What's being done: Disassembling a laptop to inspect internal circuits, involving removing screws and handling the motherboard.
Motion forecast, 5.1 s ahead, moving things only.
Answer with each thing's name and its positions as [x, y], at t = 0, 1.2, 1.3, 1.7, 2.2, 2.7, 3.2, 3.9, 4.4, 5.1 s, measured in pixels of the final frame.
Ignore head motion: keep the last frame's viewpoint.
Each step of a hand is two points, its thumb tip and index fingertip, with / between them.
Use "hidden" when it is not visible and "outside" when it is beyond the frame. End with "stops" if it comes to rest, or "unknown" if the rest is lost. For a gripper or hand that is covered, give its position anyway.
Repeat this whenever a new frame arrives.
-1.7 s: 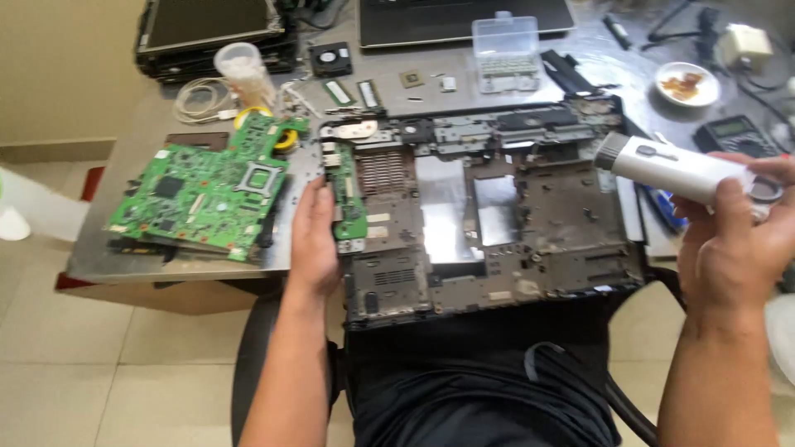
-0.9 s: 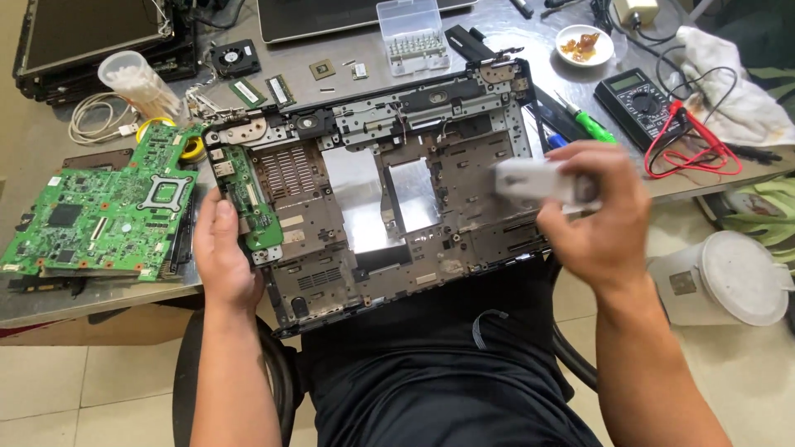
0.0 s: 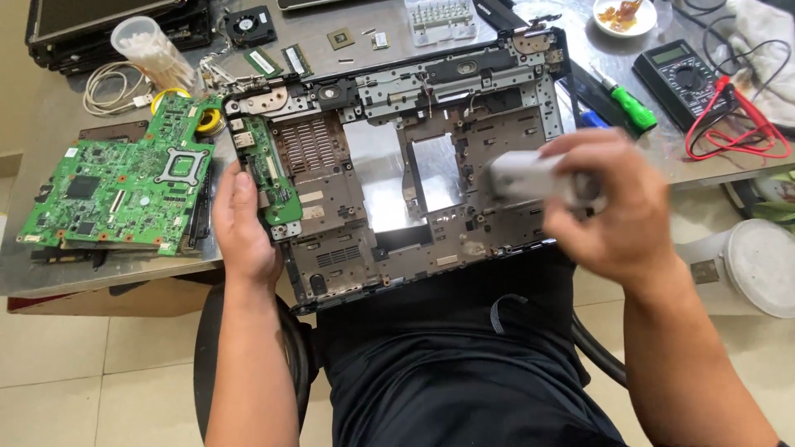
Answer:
laptop bottom chassis: [404, 171] [423, 161] [423, 162] [423, 165] [412, 160] [387, 152] [385, 151] [402, 157] [398, 149] [407, 148]
white cleaning brush: [540, 180] [479, 253] [436, 271] [461, 258] [344, 268] [279, 280] [312, 264] [399, 236] [344, 242] [249, 252]
left hand: [242, 179]/[236, 163] [244, 175]/[248, 153] [244, 175]/[246, 154] [244, 177]/[247, 154] [244, 176]/[250, 152] stops
right hand: [555, 200]/[561, 165] [484, 269]/[480, 241] [442, 292]/[438, 269] [464, 264]/[455, 246] [362, 275]/[350, 271] [279, 279]/[274, 283] [316, 274]/[305, 275] [403, 246]/[390, 244] [355, 235]/[339, 237] [281, 268]/[295, 260]

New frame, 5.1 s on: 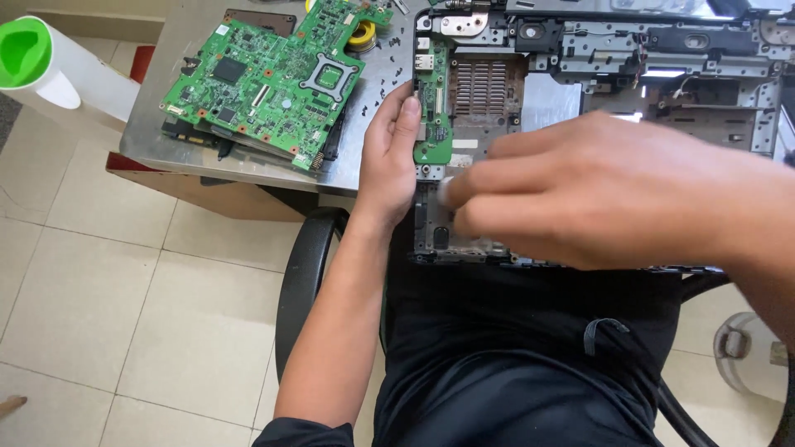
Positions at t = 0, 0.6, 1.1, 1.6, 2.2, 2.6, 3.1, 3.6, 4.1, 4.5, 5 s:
laptop bottom chassis: [602, 124] [599, 151] [603, 158] [609, 152] [605, 160] [605, 166] [605, 159] [605, 147] [608, 144] [609, 146] [608, 154]
white cleaning brush: [450, 195] [558, 90] [536, 90] [540, 145] [512, 131] [489, 133] [490, 89] [503, 40] [500, 71] [529, 52] [517, 103]
right hand: [488, 224]/[495, 220] [576, 126]/[569, 60] [565, 110]/[539, 67] [553, 165]/[526, 131] [526, 135]/[499, 113] [495, 151]/[469, 123] [508, 107]/[476, 74] [524, 55]/[501, 13] [515, 88]/[486, 52] [544, 64]/[523, 28] [530, 118]/[505, 84]

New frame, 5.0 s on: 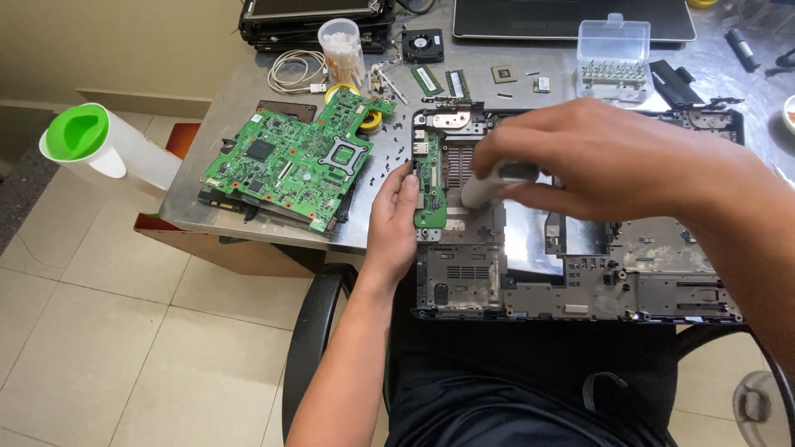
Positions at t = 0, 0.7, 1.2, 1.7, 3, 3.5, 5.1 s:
laptop bottom chassis: [580, 221] [564, 225] [524, 218] [517, 218] [589, 281] [588, 422] [514, 307]
white cleaning brush: [494, 185] [779, 82] outside [793, 113] outside stops
metal laptop hinge: [711, 117] [695, 118] [685, 118] [677, 120] outside outside hidden
left hand: [411, 179]/[411, 163] [409, 181]/[409, 164] [401, 180]/[391, 167] [397, 183]/[387, 171] [381, 330]/[367, 279] [410, 410]/[423, 373] [418, 382]/[381, 315]
right hand: [506, 197]/[483, 171] outside outside [761, 121]/outside outside outside unknown

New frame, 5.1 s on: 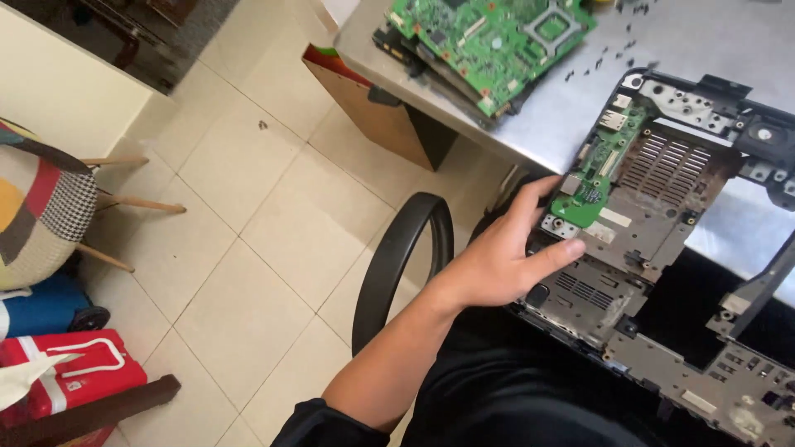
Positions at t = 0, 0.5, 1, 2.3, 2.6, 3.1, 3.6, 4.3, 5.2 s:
laptop bottom chassis: [708, 273] [726, 211] [783, 237] [776, 217] [760, 213] stops
left hand: [577, 242]/[561, 175] [582, 189]/[559, 127] [620, 163]/[587, 111] [767, 79]/outside outside outside outside outside outside

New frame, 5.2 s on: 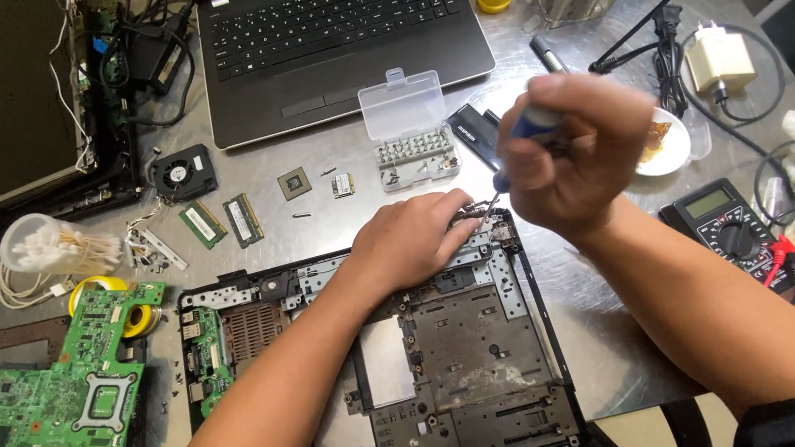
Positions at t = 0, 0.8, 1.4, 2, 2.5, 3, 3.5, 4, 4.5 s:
blue-handled screwdriver: [522, 143] [520, 147] [507, 180] [500, 156] [496, 149] [490, 145] [493, 145] stops
left hand: [477, 225]/[465, 211] [474, 226]/[466, 209] [462, 213]/[452, 224] [472, 214]/[464, 212] stops
right hand: [528, 143]/[555, 96] [525, 160]/[545, 104] [515, 154]/[485, 156] [512, 139]/[479, 137] [499, 179]/[483, 117] [511, 137]/[478, 98] [483, 156]/[488, 101] [520, 124]/[488, 78] [527, 143]/[493, 94]

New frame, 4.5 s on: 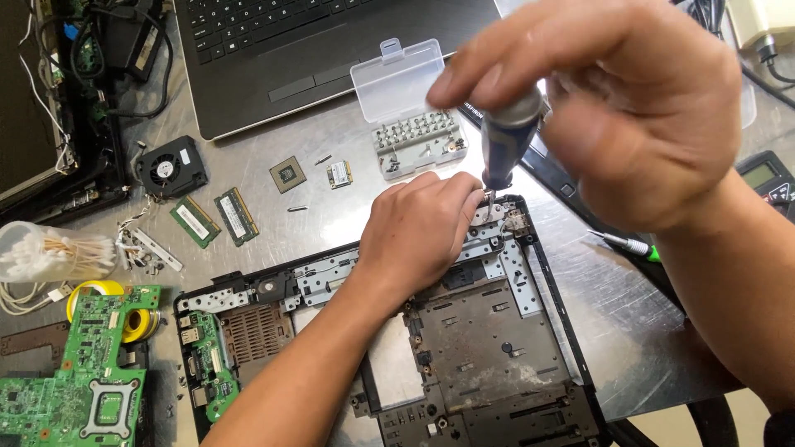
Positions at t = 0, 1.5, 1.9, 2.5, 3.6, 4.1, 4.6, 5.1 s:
blue-handled screwdriver: [506, 143] hidden [436, 107] [360, 137] [312, 158] [451, 107] [570, 64] [499, 152]
metal laptop hinge: [488, 211] [315, 188] [186, 230] [225, 181] [264, 155] stops
left hand: [478, 197]/[465, 198] [290, 201]/[295, 189] [150, 253]/[157, 247] [189, 197]/[203, 192] [143, 304]/[131, 294] [159, 341]/[149, 333] [258, 273]/[256, 239] [411, 269]/[408, 219]

